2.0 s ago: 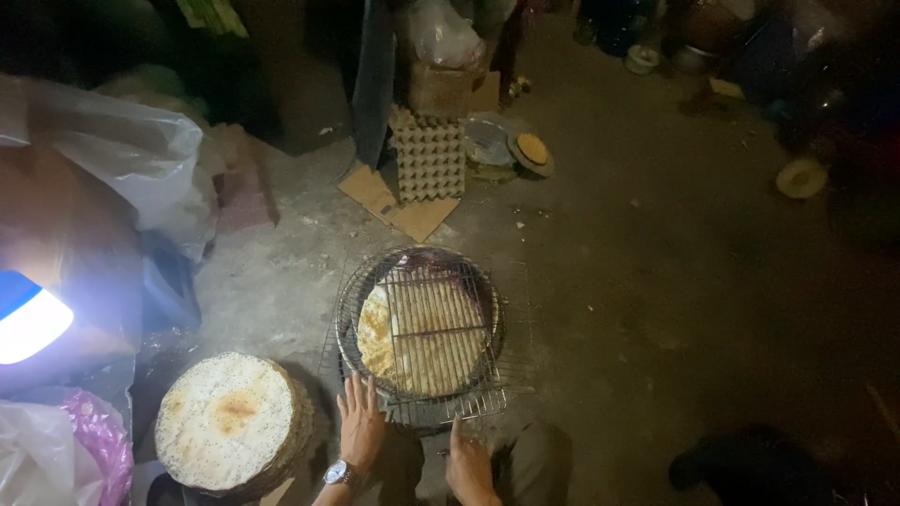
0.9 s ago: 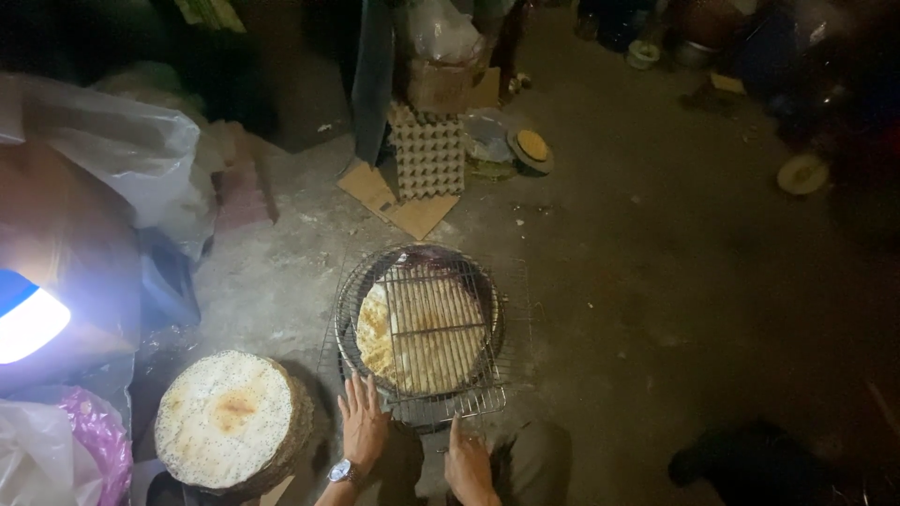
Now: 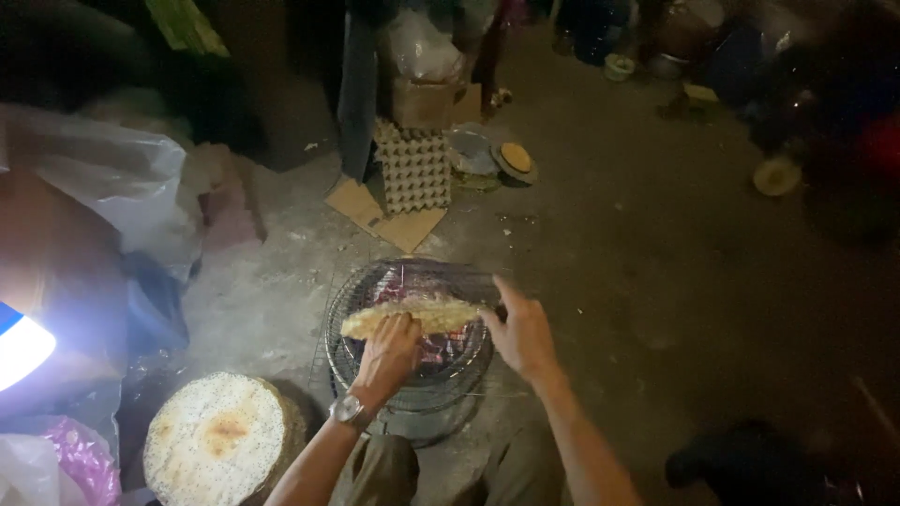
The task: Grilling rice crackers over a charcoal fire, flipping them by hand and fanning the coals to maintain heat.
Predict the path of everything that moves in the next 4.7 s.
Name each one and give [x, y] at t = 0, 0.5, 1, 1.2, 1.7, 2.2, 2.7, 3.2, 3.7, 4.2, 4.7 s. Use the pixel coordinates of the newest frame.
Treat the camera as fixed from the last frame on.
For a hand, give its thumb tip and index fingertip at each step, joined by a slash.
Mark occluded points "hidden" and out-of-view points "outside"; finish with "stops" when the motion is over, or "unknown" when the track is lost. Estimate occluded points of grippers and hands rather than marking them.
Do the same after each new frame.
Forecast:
toasted rice cracker: [411, 318] [415, 340] [404, 348] stops
wire grill rack with handle: [436, 285] [429, 268] [429, 340] [434, 340] [434, 340] [434, 340] [433, 341] stops
left hand: [412, 340]/[416, 331] [360, 391]/[361, 362] [370, 407]/[346, 375] [337, 401]/[344, 402] [333, 447]/[338, 447] [345, 434]/[345, 433] [357, 433]/[357, 389] [358, 419]/[368, 374] [361, 420]/[374, 373] stops
right hand: [481, 316]/[495, 279] [481, 290]/[491, 255] [465, 455]/[459, 417] [464, 456]/[460, 417] [442, 458]/[458, 417] [442, 457]/[458, 415] [463, 455]/[456, 418] [460, 459]/[455, 422] stops

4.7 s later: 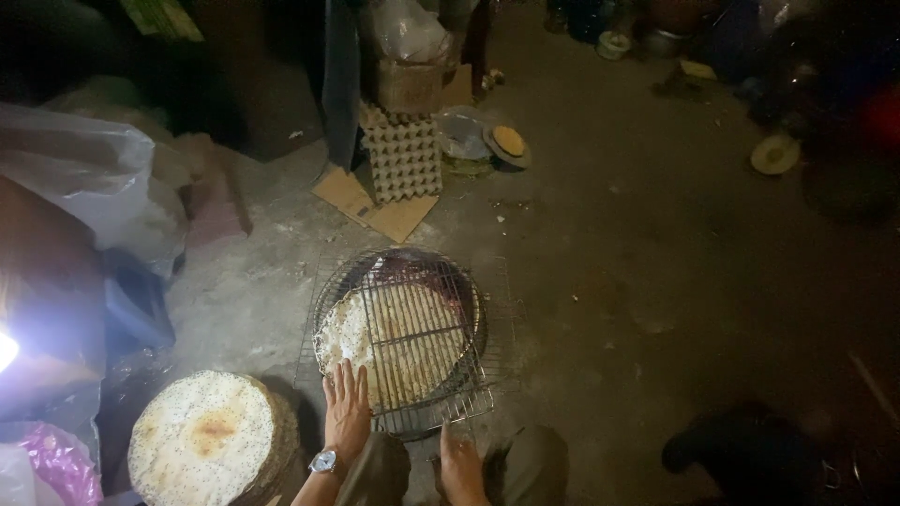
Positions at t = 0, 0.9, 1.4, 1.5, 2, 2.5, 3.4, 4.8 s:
toasted rice cracker: [390, 344] [404, 319] [407, 348] [402, 351] [400, 348] stops
wire grill rack with handle: [419, 336] [430, 290] [428, 276] [417, 312] [422, 334] stops
left hand: [351, 413]/[363, 366] [399, 342]/[399, 335] [357, 348]/[352, 354] [348, 350]/[345, 354] [336, 345]/[326, 337] [326, 425]/[321, 420] [328, 434]/[331, 432] [351, 432]/[338, 414]
right hand: [448, 450]/[443, 417] [491, 345]/[506, 303] [488, 312]/[500, 271] [475, 366]/[483, 325] [465, 461]/[450, 416] [442, 455]/[448, 415] [439, 454]/[447, 414] [447, 452]/[446, 414]

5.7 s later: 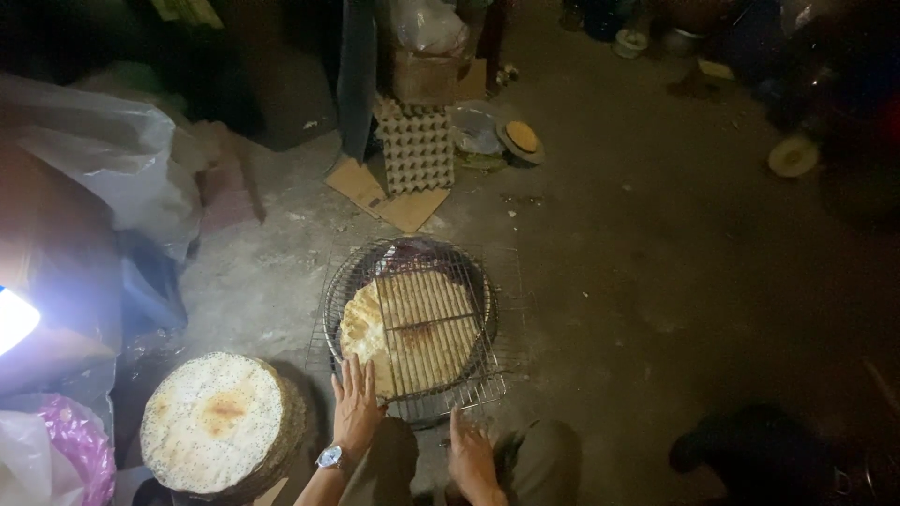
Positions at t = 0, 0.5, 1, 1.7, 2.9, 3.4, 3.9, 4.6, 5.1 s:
toasted rice cracker: [408, 333] [408, 333] [408, 333] [407, 321] [399, 336] [402, 339] [404, 339] [384, 319] [219, 388]
wire grill rack with handle: [432, 325] [431, 325] [432, 326] [427, 297] [433, 325] [429, 327] [435, 328] [421, 303] [421, 322]
left hand: [384, 405]/[369, 359] [381, 400]/[373, 355] [383, 402]/[376, 354] [372, 369]/[392, 337] [333, 379]/[338, 380] [378, 432]/[381, 411] [395, 423]/[390, 395] [367, 349]/[366, 356] [157, 435]/[175, 434]
right hand: [456, 444]/[455, 405] [459, 441]/[454, 406] [461, 442]/[453, 408] [467, 391]/[479, 351] [472, 444]/[458, 407] [470, 447]/[456, 407] [474, 447]/[460, 410] [476, 360]/[491, 314] [483, 410]/[477, 369]

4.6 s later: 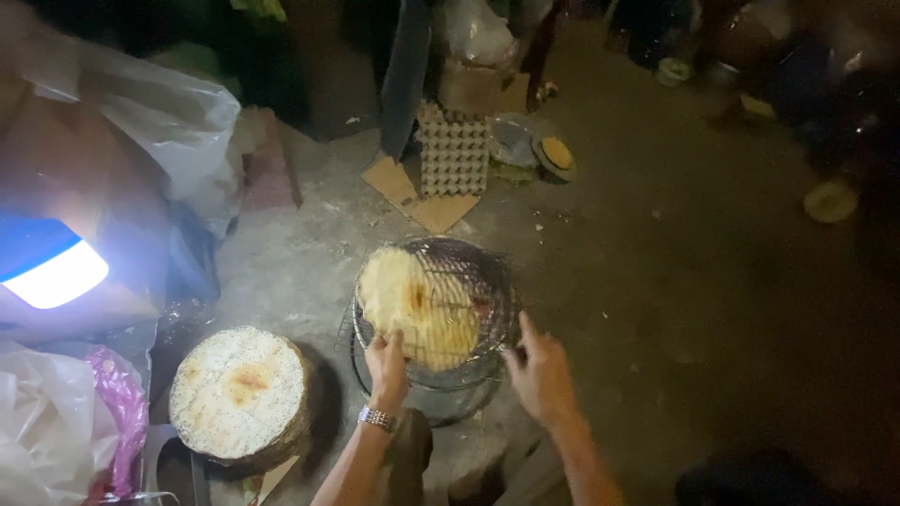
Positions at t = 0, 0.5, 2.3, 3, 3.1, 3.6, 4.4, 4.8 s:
toasted rice cracker: [416, 308] [261, 350] [228, 393] stops
wire grill rack with handle: [457, 295] [454, 314] [442, 312] stops
left hand: [399, 333]/[397, 340] [207, 384]/[222, 386] [215, 491]/[220, 489] outside outside unknown
right hand: [504, 355]/[523, 313] [501, 407]/[498, 367] [426, 377]/[431, 337] outside outside outside outside outside

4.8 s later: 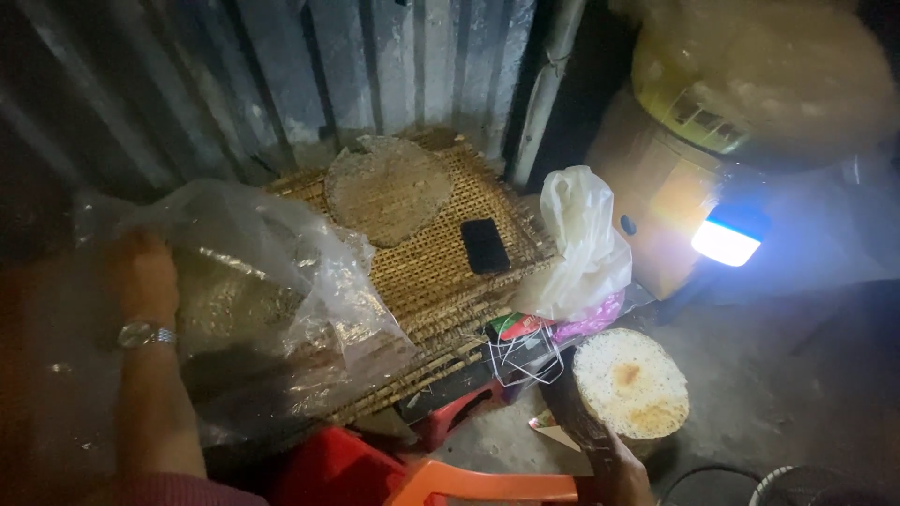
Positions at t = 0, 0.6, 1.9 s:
raw translucent rice cracker: [211, 288] [190, 180] outside
clear plastic cover: [236, 309] [264, 311] hidden
left hand: [162, 247]/[150, 257] [135, 221]/[140, 187] outside
right hand: [588, 456]/[599, 415] [600, 462]/[613, 433] outside

